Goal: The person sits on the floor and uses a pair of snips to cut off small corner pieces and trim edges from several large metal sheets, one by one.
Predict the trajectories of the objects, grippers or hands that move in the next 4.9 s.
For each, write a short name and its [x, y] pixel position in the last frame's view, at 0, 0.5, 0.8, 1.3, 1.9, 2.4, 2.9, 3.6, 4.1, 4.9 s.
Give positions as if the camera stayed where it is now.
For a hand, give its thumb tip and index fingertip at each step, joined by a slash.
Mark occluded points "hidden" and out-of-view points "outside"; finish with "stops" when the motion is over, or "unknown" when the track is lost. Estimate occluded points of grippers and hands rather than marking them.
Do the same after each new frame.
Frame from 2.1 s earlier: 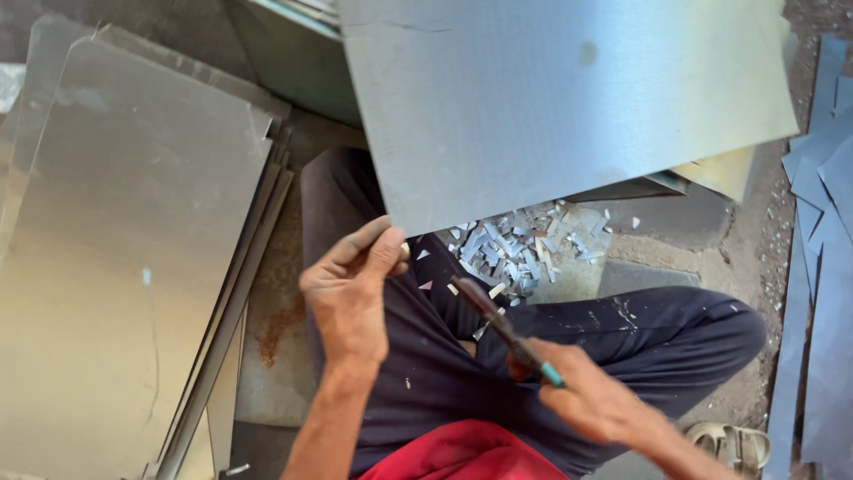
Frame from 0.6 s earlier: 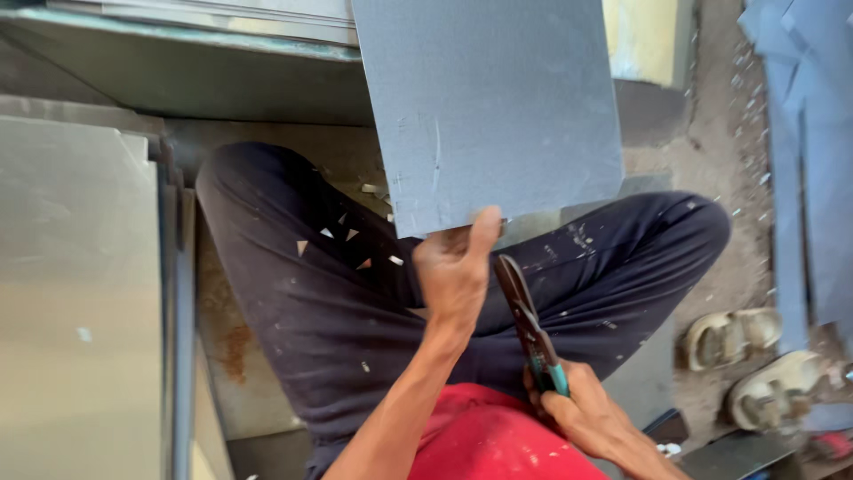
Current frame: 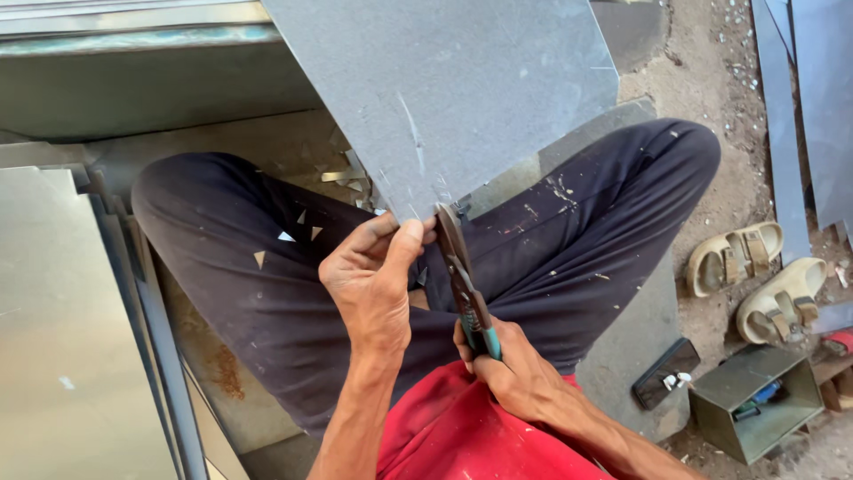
metal snips with teal handles: [468, 293] [515, 301] [554, 297] [548, 277] [502, 313] [481, 308] [468, 308] [561, 293] [540, 285] [541, 315]
smooth metal sheet with a round spot: [433, 60] [411, 37] [418, 93] [401, 91] [343, 99] [340, 119] [309, 113] [326, 64] [413, 126] [378, 83]
left hand: [416, 226]/[415, 210] [399, 143]/[422, 191] [543, 199]/[541, 196] [537, 190]/[530, 182] [421, 275]/[379, 219] [414, 275]/[366, 222] [416, 288]/[369, 237] [419, 220]/[410, 210] [539, 208]/[525, 197] [506, 202]/[484, 184]
right hand: [485, 368]/[472, 353] [534, 379]/[507, 361] [553, 373]/[526, 349] [548, 349]/[536, 345] [547, 376]/[507, 355] [527, 362]/[504, 345] [525, 351]/[511, 344] [566, 374]/[552, 366] [542, 361]/[513, 323] [563, 391]/[523, 360]

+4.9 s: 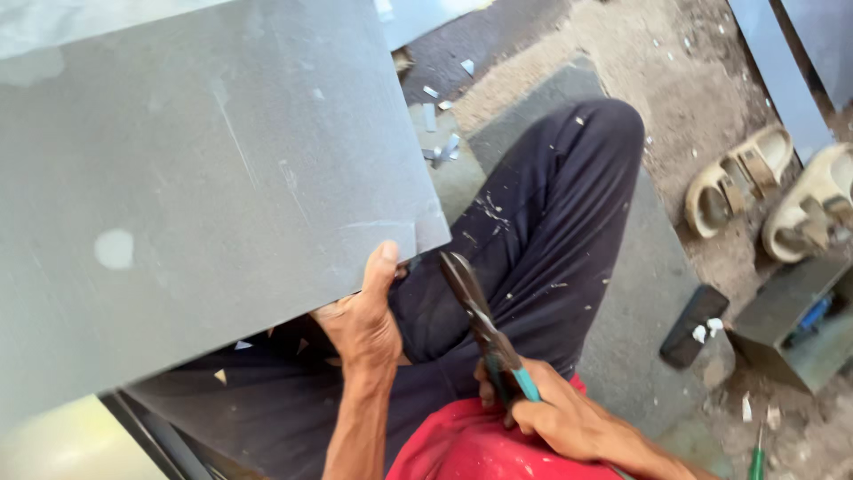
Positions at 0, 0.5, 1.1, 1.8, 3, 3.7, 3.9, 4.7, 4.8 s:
metal snips with teal handles: [486, 331] [457, 299] [479, 316] [452, 319] [434, 296] [468, 256] [479, 251] [357, 336] [357, 340]
smooth metal sheet with a round spot: [173, 213] [141, 209] [42, 235] outside outside outside [0, 106] [60, 188] [67, 191]
left hand: [394, 246]/[370, 232] [405, 251]/[374, 234] [392, 277]/[364, 258] [320, 319]/[323, 314] [328, 347]/[319, 329] [123, 362]/[208, 300] outside [207, 361]/[180, 330] [208, 360]/[183, 328]
right hand: [520, 410]/[480, 381] [492, 380]/[466, 357] [512, 386]/[504, 379] [506, 367]/[503, 361] [504, 318]/[492, 311] [496, 279]/[484, 278] [506, 284]/[494, 281] [411, 402]/[389, 373] [407, 403]/[387, 375]

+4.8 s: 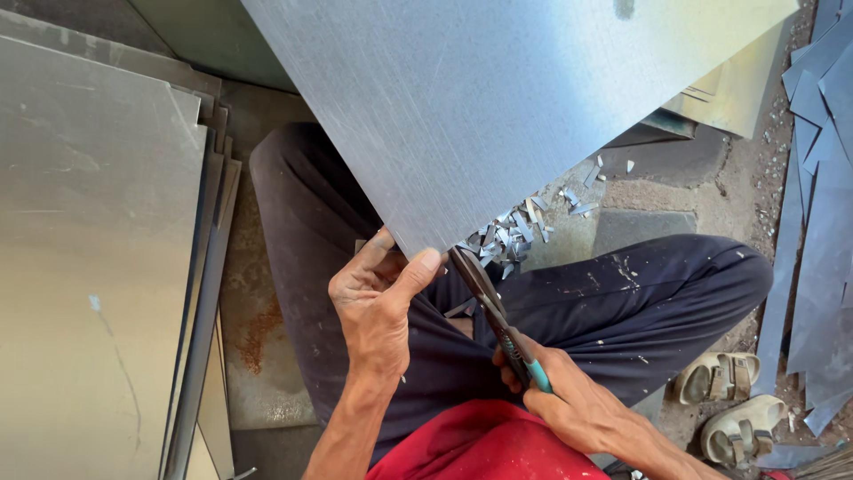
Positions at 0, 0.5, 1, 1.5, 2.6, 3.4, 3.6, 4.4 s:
metal snips with teal handles: [498, 320] [495, 309] [542, 335] [575, 346] [566, 346] [577, 333] [576, 329] [541, 322]
smooth metal sheet with a round spot: [513, 67] [508, 82] [468, 120] [493, 141] [459, 123] [565, 135] [548, 141] [426, 135]
left hand: [432, 256]/[414, 214] [438, 257]/[421, 221] [429, 233]/[444, 281] [566, 267]/[559, 254] [566, 258]/[547, 252] [591, 265]/[588, 256] [594, 263]/[587, 255] [455, 287]/[409, 229]
right hand: [532, 397]/[503, 364] [526, 377]/[513, 361] [579, 404]/[560, 388] [570, 428]/[545, 359] [557, 410]/[552, 403] [558, 407]/[548, 388] [558, 398]/[548, 387] [586, 406]/[534, 363]

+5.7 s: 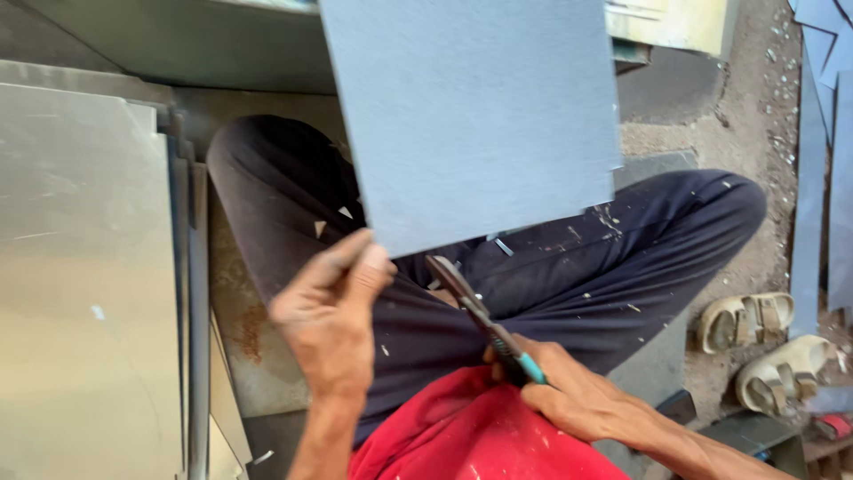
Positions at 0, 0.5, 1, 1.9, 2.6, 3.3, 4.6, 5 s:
metal snips with teal handles: [485, 323] [458, 307] [534, 306] [419, 287] [477, 269] [463, 263] [528, 282] [526, 280]
smooth metal sheet with a round spot: [473, 93] [466, 85] [391, 8] [86, 299] stops
mottled, stained metal sheet: hidden hidden outside outside outside [448, 1] [386, 85] [380, 96]
left hand: [377, 252]/[368, 231] [392, 272]/[361, 255] [275, 111]/[292, 133] outside [332, 60]/[326, 118] [370, 210]/[356, 179] [490, 203]/[489, 198] [492, 199]/[494, 196]
right hand: [532, 397]/[496, 366] [507, 361]/[504, 356] [538, 351]/[520, 343] [460, 363]/[439, 357] [486, 339]/[470, 330] [486, 340]/[463, 316] [528, 374]/[493, 315] [526, 363]/[495, 310]

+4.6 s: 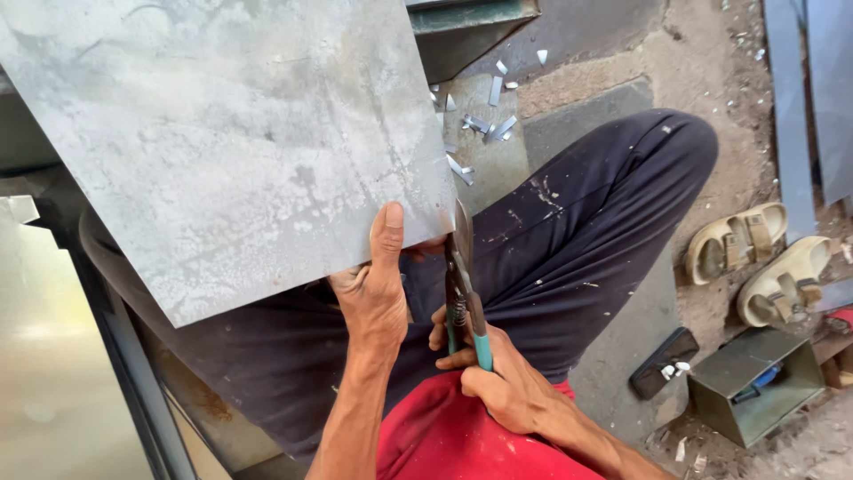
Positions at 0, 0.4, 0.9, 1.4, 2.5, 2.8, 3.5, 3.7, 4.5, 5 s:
metal snips with teal handles: [464, 287] [462, 285] [453, 275] [437, 294] [394, 248] [406, 238] [414, 268] [427, 289] [485, 289] [516, 299]
mottled, stained metal sheet: [233, 127] [234, 139] [238, 142] [146, 153] [236, 94] [235, 107] [267, 103] [261, 99] [277, 61] [343, 45]
left hand: [393, 220]/[396, 213] [394, 217]/[401, 210] [397, 225]/[407, 221] [219, 257]/[227, 251] [258, 281]/[220, 243] [271, 275]/[241, 237] [324, 256]/[293, 221] [320, 256]/[292, 218] [371, 260]/[357, 234] [400, 228]/[400, 224]
right hand: [472, 387]/[436, 327] [470, 375]/[438, 321] [455, 358]/[438, 335] [489, 353]/[486, 339] [446, 289]/[443, 279] [467, 281]/[454, 276] [444, 336]/[442, 326] [461, 365]/[451, 352] [496, 368]/[478, 358] [512, 378]/[489, 351]

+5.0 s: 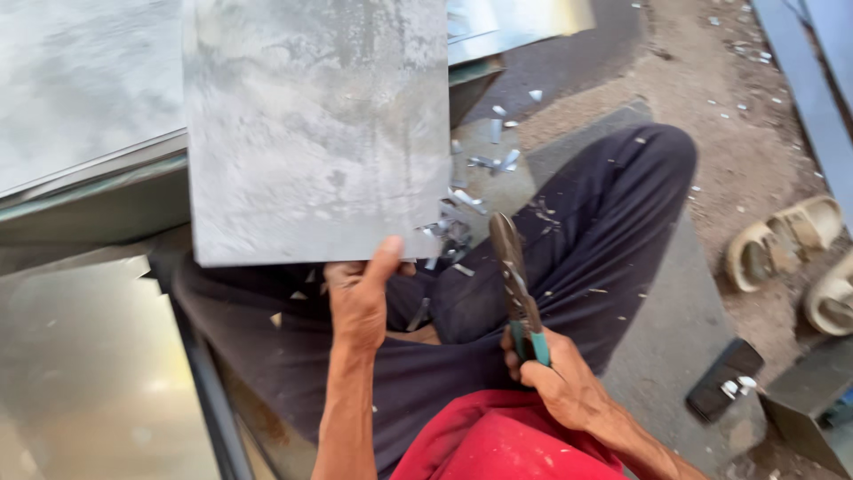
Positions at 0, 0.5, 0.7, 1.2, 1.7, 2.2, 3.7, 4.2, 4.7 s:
metal snips with teal handles: [520, 293] [513, 296] [515, 295] [506, 307] [473, 325] [397, 319] [410, 295] [395, 266] [439, 256]
mottled, stained metal sheet: [317, 107] [341, 120] [352, 120] [352, 123] [368, 121] [367, 121] [263, 70] [251, 106] [288, 87]
left hand: [393, 241]/[396, 239] [476, 230]/[478, 221] [479, 232]/[485, 223] [476, 232]/[473, 224] [320, 277]/[312, 265] [309, 277]/[275, 274] [186, 272]/[200, 270] [259, 299]/[236, 311] [189, 184]/[221, 224]
right hand: [527, 368]/[504, 347] [516, 375]/[491, 341] [514, 364]/[503, 357] [511, 374]/[499, 356] [512, 393]/[490, 371] [442, 378]/[422, 361] [464, 331]/[441, 319] [445, 287]/[413, 279] [493, 287]/[495, 280]

